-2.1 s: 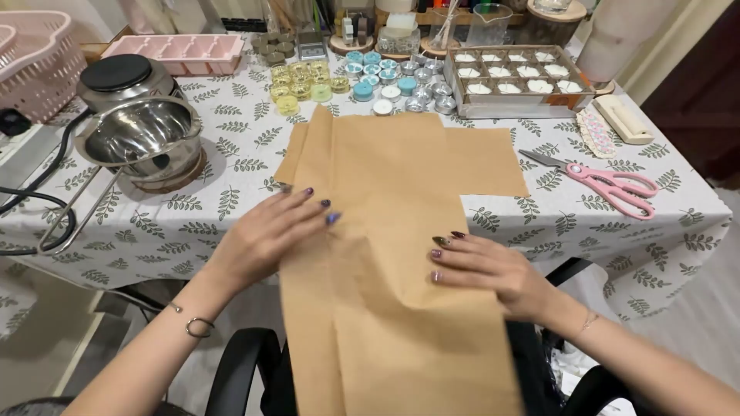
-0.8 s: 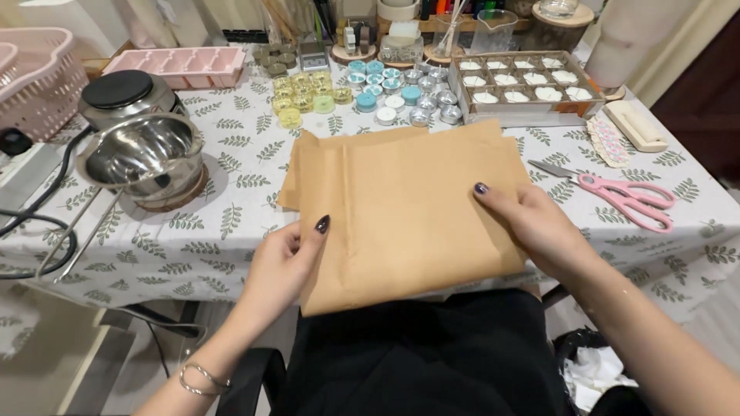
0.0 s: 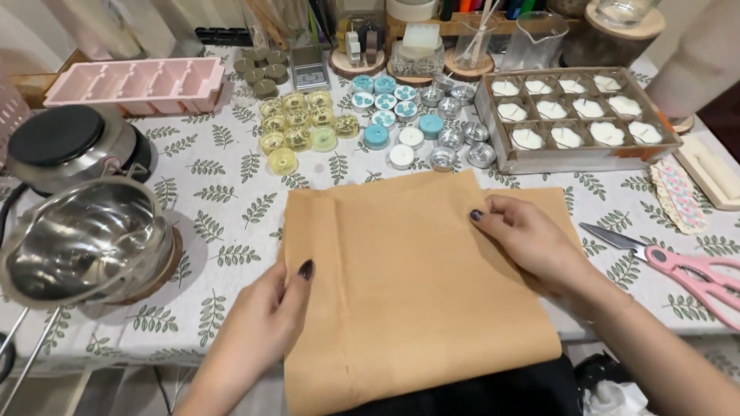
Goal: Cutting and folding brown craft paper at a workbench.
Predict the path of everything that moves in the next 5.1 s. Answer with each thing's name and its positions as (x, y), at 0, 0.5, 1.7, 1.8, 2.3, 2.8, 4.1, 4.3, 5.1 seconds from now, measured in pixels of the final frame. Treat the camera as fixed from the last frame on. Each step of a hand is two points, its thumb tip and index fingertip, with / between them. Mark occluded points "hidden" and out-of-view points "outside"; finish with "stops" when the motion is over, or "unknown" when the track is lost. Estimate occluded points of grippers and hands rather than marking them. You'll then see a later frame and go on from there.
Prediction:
left hand: (313, 270)/(305, 293) (301, 278)/(285, 296) (406, 276)/(388, 221) (401, 278)/(377, 220) (405, 273)/(364, 223) (406, 273)/(365, 224) (397, 394)/(424, 397) (379, 395)/(418, 396) (332, 397)/(370, 377)
right hand: (474, 215)/(469, 228) (465, 214)/(479, 232) (382, 389)/(380, 327) (397, 386)/(397, 317) (504, 387)/(507, 313) (534, 390)/(533, 380) (462, 387)/(437, 396) (456, 393)/(433, 397) (491, 375)/(448, 374)

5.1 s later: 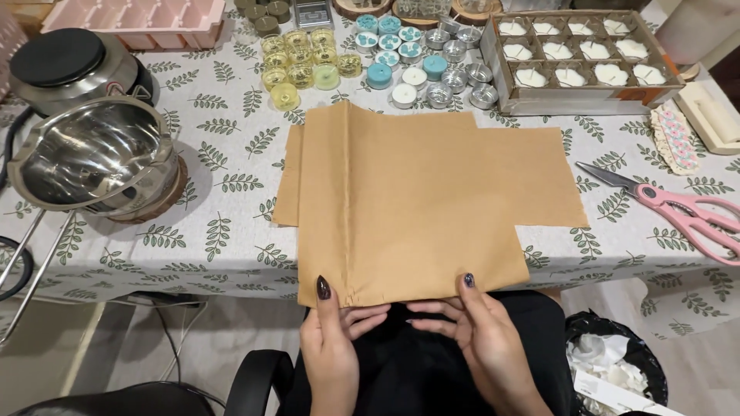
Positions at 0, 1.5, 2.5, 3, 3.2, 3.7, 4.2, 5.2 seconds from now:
brown craft paper sheet: (405, 206) (401, 208) (385, 241) (309, 265) (271, 256) (433, 109) (442, 161) (443, 152)
pink scissors: (664, 202) (664, 202) (664, 202) (664, 202) (664, 202) (664, 202) (675, 220) (689, 225)
left hand: (319, 288)/(356, 280) (303, 278)/(315, 265) (278, 294)/(293, 263) unknown
right hand: (468, 276)/(430, 280) (513, 256)/(518, 254) (361, 384)/(336, 369) (527, 218)/(511, 184) (596, 205)/(583, 158) outside (692, 235)/(691, 202) (719, 266)/(717, 213)

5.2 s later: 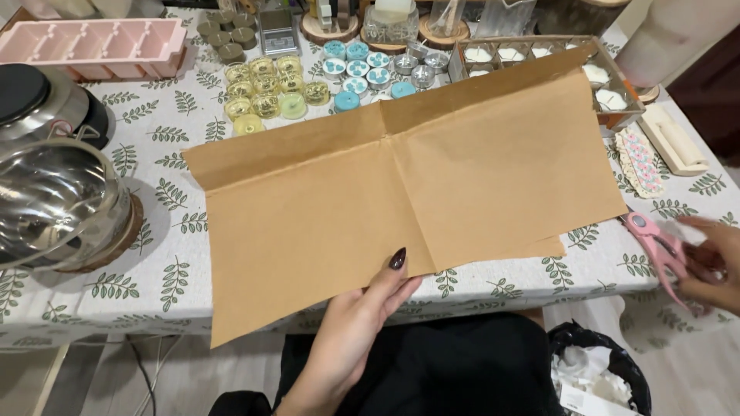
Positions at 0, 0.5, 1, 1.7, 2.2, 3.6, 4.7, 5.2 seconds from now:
brown craft paper sheet: (402, 185) (400, 190) (410, 186) (406, 190) (406, 198) (415, 211) (420, 227) (420, 228)
pink scissors: (651, 240) (586, 282) (490, 344) (474, 321) (472, 325) stops
left hand: (392, 263)/(410, 254) (395, 259)/(410, 252) (397, 260)/(415, 250) (395, 267)/(415, 260) (416, 268)/(425, 264) (408, 273)/(419, 267) stops
right hand: (682, 279)/(676, 227) (695, 297)/(672, 305) (527, 401)/(488, 384) (501, 341)/(466, 342) (487, 357)/(461, 348) (491, 348)/(466, 355) (490, 343)/(459, 356) (490, 337)/(457, 345)

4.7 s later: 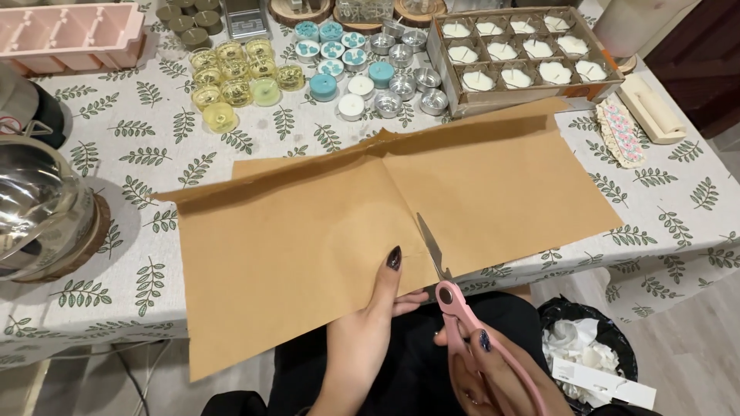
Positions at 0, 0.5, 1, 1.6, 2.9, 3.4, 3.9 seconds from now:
brown craft paper sheet: (402, 214) (403, 215) (405, 219) (410, 228) (413, 235) (413, 235) hidden
pink scissors: (458, 312) (457, 312) (461, 300) (454, 287) (455, 259) (455, 250) (450, 255)
left hand: (389, 260)/(396, 250) (391, 262)/(399, 254) (397, 266)/(411, 265) (401, 271)/(411, 262) (414, 283)/(423, 276) (420, 288)/(428, 277) unknown
right hand: (478, 327)/(448, 340) (479, 319)/(447, 329) (475, 303)/(441, 326) (463, 295)/(443, 328) (459, 267)/(441, 249) (457, 251)/(457, 287) (450, 269)/(440, 263)

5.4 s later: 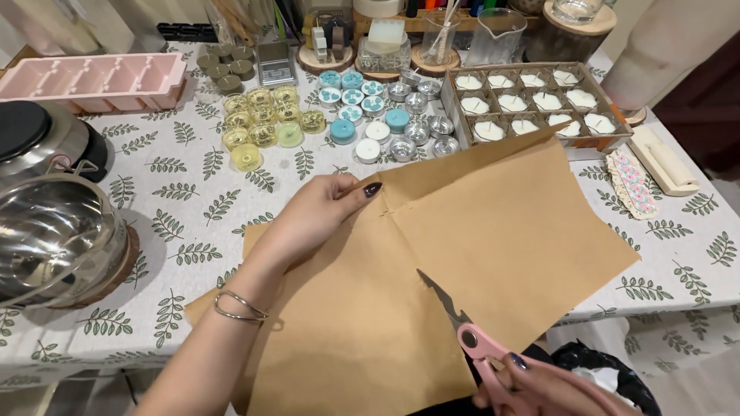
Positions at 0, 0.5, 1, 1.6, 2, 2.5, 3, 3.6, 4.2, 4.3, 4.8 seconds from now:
brown craft paper sheet: (414, 272) (413, 268) (410, 269) (413, 270) (409, 266) (407, 268) (401, 266) (403, 269) (401, 268) (400, 266) (395, 268)
pink scissors: hidden (478, 325) (488, 330) (475, 292) (455, 285) (448, 288) (438, 283) (436, 272) (429, 272) (428, 271) (413, 250)
left hand: (373, 193)/(371, 212) (371, 192)/(368, 214) (361, 187)/(361, 208) (362, 189)/(369, 205) (360, 184)/(361, 210) (359, 185)/(358, 212) (351, 184)/(359, 206) (354, 185)/(358, 209) (351, 186)/(355, 212) (348, 183)/(355, 207) (346, 180)/(357, 198)

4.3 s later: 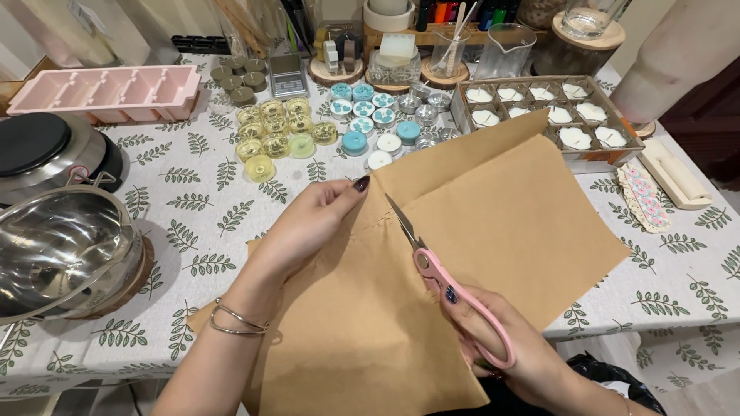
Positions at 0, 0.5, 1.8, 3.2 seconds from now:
brown craft paper sheet: (414, 273) (409, 274) (348, 316) (367, 276)
pink scissors: (442, 277) (428, 256) (416, 229) (572, 261)
left hand: (363, 190)/(369, 213) (362, 187)/(372, 205) (351, 191)/(362, 204) (257, 176)/(268, 173)
right hand: (453, 295)/(437, 315) (439, 273)/(430, 299) (423, 247)/(416, 268) (604, 276)/(580, 244)

